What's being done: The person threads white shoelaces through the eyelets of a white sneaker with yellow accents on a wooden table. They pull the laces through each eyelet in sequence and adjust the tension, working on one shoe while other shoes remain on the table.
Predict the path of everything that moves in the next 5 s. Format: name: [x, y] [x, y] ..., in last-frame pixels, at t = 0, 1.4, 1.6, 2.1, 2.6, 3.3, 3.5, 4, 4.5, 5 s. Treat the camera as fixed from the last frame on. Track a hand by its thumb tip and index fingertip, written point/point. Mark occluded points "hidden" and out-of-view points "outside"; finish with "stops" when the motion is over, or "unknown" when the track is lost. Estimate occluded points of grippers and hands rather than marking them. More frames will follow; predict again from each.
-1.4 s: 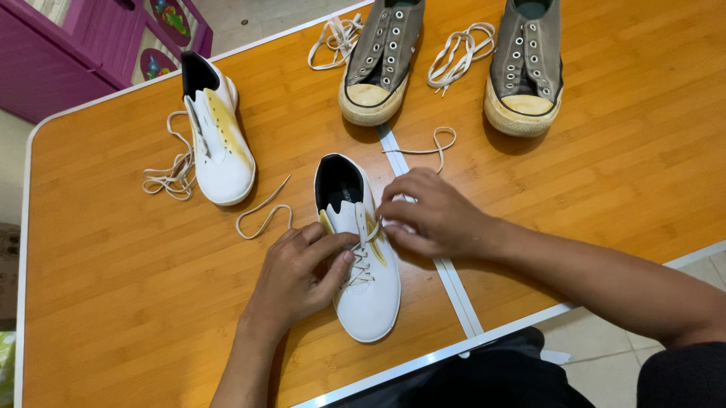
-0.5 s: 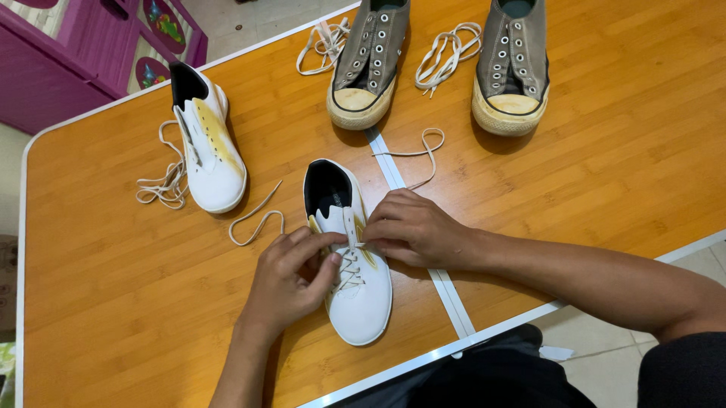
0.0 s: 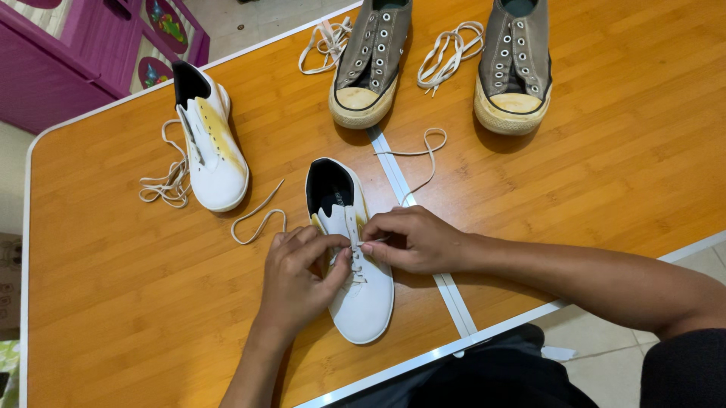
right hand: [366, 253]/[366, 245] [365, 240]/[367, 262] [365, 239]/[368, 258] [364, 236]/[366, 253] [368, 252]/[367, 257] [373, 248]/[364, 255] [377, 247]/[369, 251] [380, 246]/[373, 233] [363, 238]/[373, 252] [361, 248]/[360, 250]

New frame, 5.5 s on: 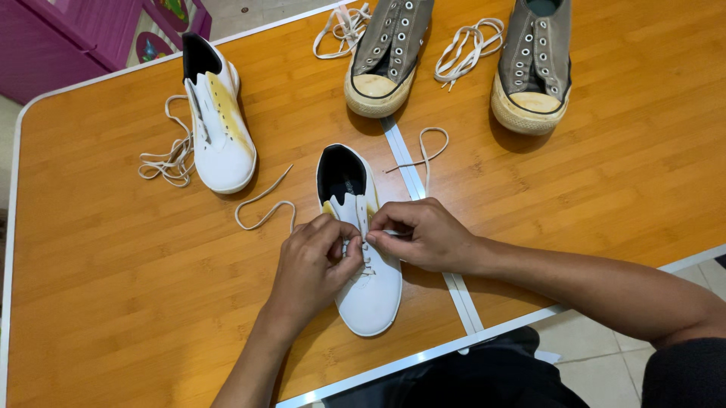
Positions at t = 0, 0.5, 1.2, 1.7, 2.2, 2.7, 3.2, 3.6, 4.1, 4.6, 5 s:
white shoelace: [365, 245] [363, 244] [362, 243] [360, 243] [361, 242] [360, 242] [384, 211] [349, 200] [365, 221] [334, 203] [354, 229]
left hand: [361, 242]/[354, 238] [354, 245]/[348, 241] [344, 236]/[345, 223] [338, 244]/[324, 244] [315, 238]/[316, 248] [262, 205]/[267, 203] [394, 223]/[390, 200] [337, 211]/[335, 199] [372, 233]/[357, 224] [334, 203]/[326, 202] [342, 216]/[337, 209]
right hand: [371, 240]/[374, 236] [376, 238]/[375, 230] [385, 220]/[388, 217] [393, 212]/[397, 212] [400, 205]/[406, 204] [412, 196]/[419, 203] [411, 177]/[407, 191] [438, 144]/[434, 157] [489, 68]/[477, 100] [518, 71]/[489, 115] [376, 212]/[354, 198]

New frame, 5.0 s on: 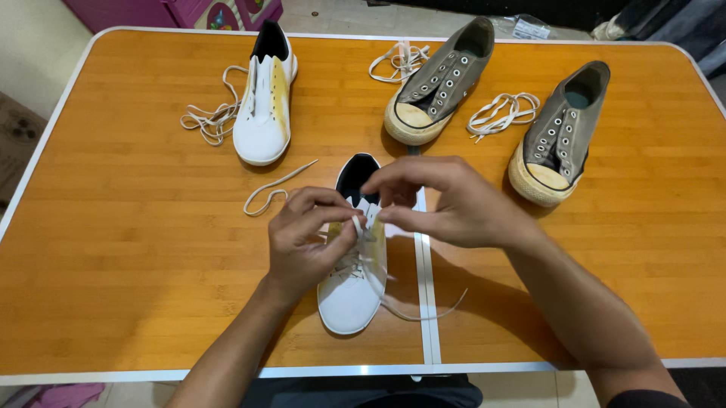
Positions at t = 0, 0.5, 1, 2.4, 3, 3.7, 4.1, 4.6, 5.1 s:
white sneaker with yellow accents: [354, 249] [354, 249] [372, 224] [372, 250] [372, 250] [372, 250] [366, 247] [365, 254] [366, 254]
white shoelace: [361, 236] [371, 249] [436, 218] [386, 238] [375, 230] [375, 233] [364, 237] [365, 246] [368, 250]
left hand: [354, 221]/[352, 213] [368, 234]/[367, 224] [408, 292]/[405, 285] [398, 242]/[387, 232] [377, 227]/[374, 221] [375, 234]/[373, 226] [365, 205]/[365, 199] [366, 214]/[359, 213] [348, 244]/[371, 213]
right hand: [388, 226]/[372, 207] [380, 244]/[371, 233] [438, 191]/[434, 183] [406, 244]/[415, 230] [415, 243]/[421, 235] [388, 250]/[387, 235] [382, 240]/[393, 239] [384, 243]/[405, 245] [388, 246]/[410, 251]

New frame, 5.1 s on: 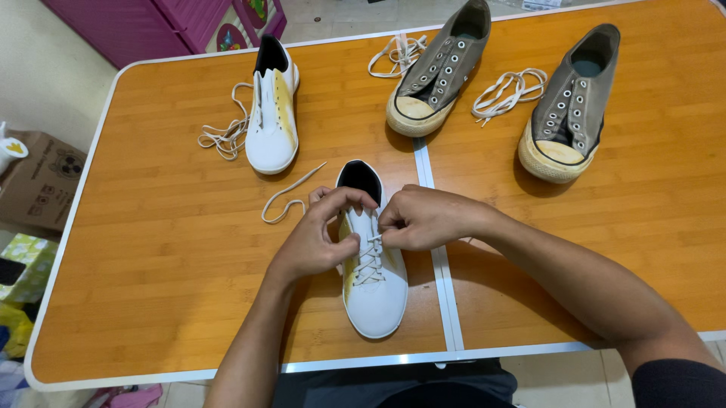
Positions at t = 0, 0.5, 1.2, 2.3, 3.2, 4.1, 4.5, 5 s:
white shoelace: [372, 245] [372, 246] [373, 245] [366, 260] [366, 261] [364, 246] [365, 252] [359, 251]
left hand: [353, 242]/[371, 208] [355, 243]/[370, 216] [358, 245]/[371, 218] [357, 237]/[362, 225] [356, 244]/[354, 240] [347, 227]/[343, 223] [346, 223]/[347, 221] [343, 231]/[343, 228]
right hand: [390, 240]/[413, 241] [381, 240]/[404, 245] [382, 236]/[396, 241] [369, 248]/[378, 247] [368, 253]/[381, 249] [357, 232]/[352, 231] [362, 236]/[362, 234] [364, 238]/[369, 237]

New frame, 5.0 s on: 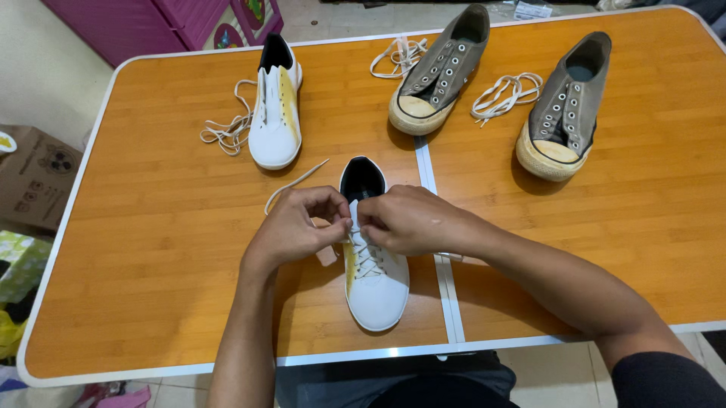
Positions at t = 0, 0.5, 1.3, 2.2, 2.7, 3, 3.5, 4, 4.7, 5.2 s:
white sneaker with yellow accents: [370, 248] [371, 246] [374, 247] [370, 246] [385, 249] [383, 232] [373, 234] [370, 220] [396, 229] [397, 232]
white shoelace: [362, 245] [366, 241] [367, 243] [360, 243] [379, 248] [387, 232] [377, 236] [355, 208] [374, 219] [369, 218]
left hand: [346, 225]/[346, 221] [345, 233]/[349, 219] [341, 226]/[339, 204] [297, 168]/[282, 167] [352, 195]/[348, 198] [374, 219]/[355, 219] [357, 215]/[348, 220] [306, 171]/[300, 176] [360, 214]/[363, 191] [358, 207]/[355, 200]
right hand: [367, 232]/[371, 231] [366, 232]/[367, 234] [363, 209]/[362, 202] [373, 182]/[380, 189] [380, 186]/[393, 192] [405, 181]/[396, 176] [405, 192]/[391, 181] [421, 198]/[412, 184] [437, 199]/[426, 184] [437, 196]/[424, 181]

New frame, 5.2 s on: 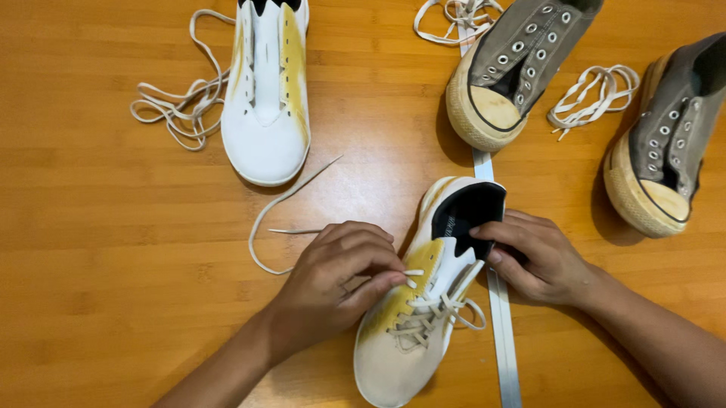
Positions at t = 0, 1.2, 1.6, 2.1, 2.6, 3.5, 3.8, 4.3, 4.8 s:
white shoelace: [422, 304] [420, 298] [423, 301] [410, 279] [398, 261] [420, 278] [425, 281] [423, 280] [423, 287]
left hand: [403, 280]/[400, 267] [392, 278]/[391, 262] [404, 284]/[408, 263] [374, 263]/[373, 263] [323, 228]/[333, 227] [384, 278]/[379, 253] [409, 294]/[409, 271] [404, 289]/[404, 274] [406, 296]/[387, 293]
right hand: [490, 253]/[479, 232] [491, 252]/[480, 232] [490, 252]/[481, 232] [492, 253]/[484, 234] [495, 257]/[488, 239] [504, 250]/[497, 235] [503, 249]/[495, 233] [503, 245]/[494, 231] [512, 248]/[503, 223]

